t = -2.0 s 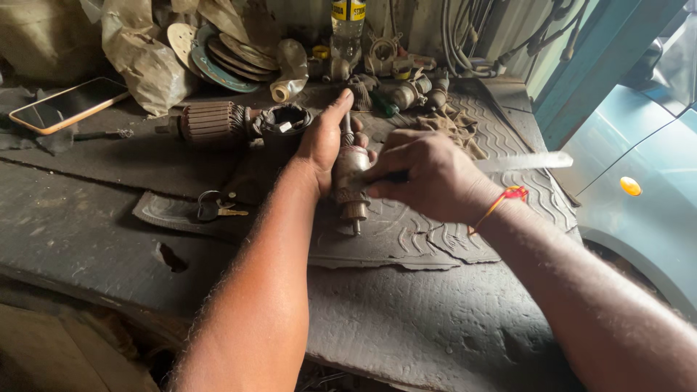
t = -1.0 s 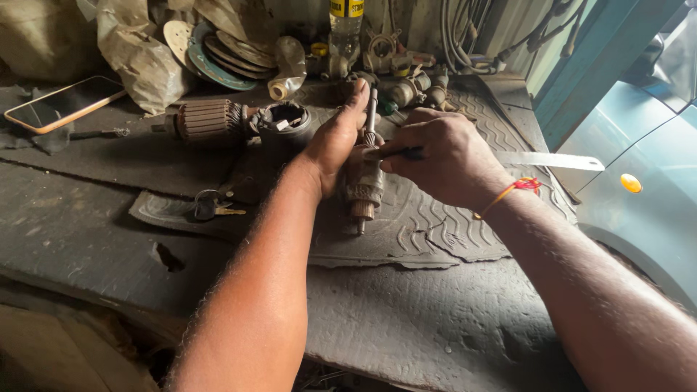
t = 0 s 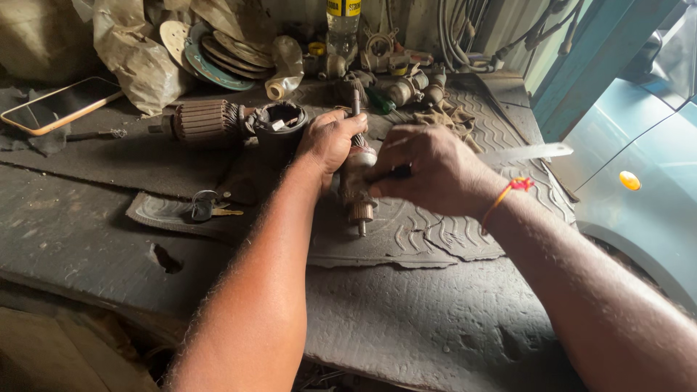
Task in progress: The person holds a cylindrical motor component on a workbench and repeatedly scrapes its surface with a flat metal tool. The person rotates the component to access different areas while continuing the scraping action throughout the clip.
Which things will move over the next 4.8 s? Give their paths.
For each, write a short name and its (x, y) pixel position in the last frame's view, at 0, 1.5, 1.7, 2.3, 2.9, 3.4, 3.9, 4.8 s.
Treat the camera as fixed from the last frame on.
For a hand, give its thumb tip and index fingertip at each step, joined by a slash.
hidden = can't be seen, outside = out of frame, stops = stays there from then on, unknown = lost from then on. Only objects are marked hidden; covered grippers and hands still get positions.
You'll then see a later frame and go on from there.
silver motor armature: (358, 176) (352, 167) (353, 167) (358, 174) (357, 172) (364, 164) (419, 162) (411, 163)
flat metal hacksaw blade: (485, 159) (485, 158) (487, 157) (493, 155) (483, 154) (538, 163) stops
left hand: (364, 115)/(365, 129) (348, 113)/(357, 123) (344, 111)/(358, 118) (348, 121)/(370, 118) (353, 114)/(360, 107) (353, 110)/(355, 105) (342, 106)/(342, 95) (338, 118)/(352, 117)
right hand: (372, 186)/(376, 174) (388, 145)/(393, 131) (388, 146)/(395, 131) (396, 147)/(402, 135) (390, 154)/(389, 136) (356, 175)/(378, 128) (417, 168)/(407, 124) (408, 167)/(405, 130)

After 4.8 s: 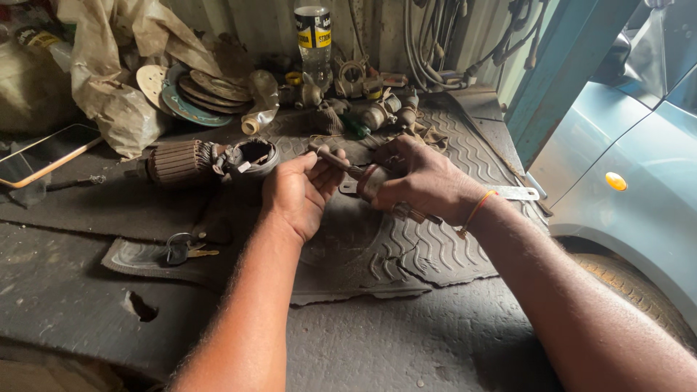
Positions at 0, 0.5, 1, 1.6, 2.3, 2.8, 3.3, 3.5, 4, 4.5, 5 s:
silver motor armature: (387, 193) (387, 195) (378, 200) (382, 204) (362, 210) (362, 216) (361, 214) (360, 213) (336, 225) (342, 222) (342, 223)
flat metal hacksaw blade: (501, 193) (501, 193) (501, 193) (501, 193) (501, 193) (501, 193) (456, 192) (456, 193) (437, 195) (441, 193) (443, 196)
left hand: (311, 153)/(325, 151) (314, 142)/(321, 145) (301, 144)/(326, 151) (316, 141)/(322, 147) (310, 144)/(323, 149) (318, 147)/(333, 146) (310, 145)/(327, 147) (307, 142)/(325, 143) (304, 143)/(322, 142) (319, 144)/(326, 148) (318, 139)/(329, 148)
right hand: (381, 200)/(377, 161) (381, 195)/(369, 174) (375, 186)/(358, 173) (375, 196)/(356, 175) (347, 221)/(364, 162) (372, 186)/(367, 185) (408, 195)/(407, 178) (402, 199)/(404, 178) (401, 186)/(402, 173) (383, 183)/(392, 166) (379, 183)/(388, 166)

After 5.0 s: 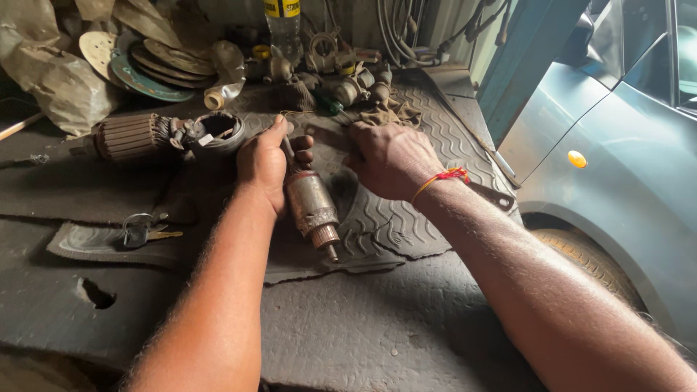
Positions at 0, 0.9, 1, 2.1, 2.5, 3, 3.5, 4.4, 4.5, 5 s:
flat metal hacksaw blade: (408, 167) (392, 150) (389, 149) (401, 204) (395, 200) (393, 210) (399, 216) (405, 204) (404, 200) (397, 206)
right hand: (347, 159)/(356, 142) (354, 141)/(349, 124) (351, 142)/(349, 124) (342, 210)/(329, 204) (345, 214)/(330, 205) (343, 217)/(334, 207) (350, 233)/(337, 220) (349, 235)/(333, 224) (349, 224)/(337, 211) (346, 230)/(333, 218)

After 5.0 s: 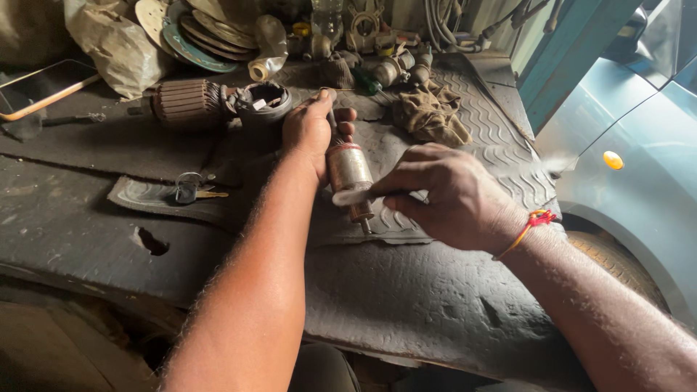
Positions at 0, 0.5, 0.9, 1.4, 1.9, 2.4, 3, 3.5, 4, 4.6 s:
silver motor armature: (350, 173) (350, 172) (349, 177) (353, 174) (360, 175) stops
flat metal hacksaw blade: (457, 180) (482, 168) (471, 172) (462, 183) (444, 181) (451, 183) (450, 178) (430, 189) stops

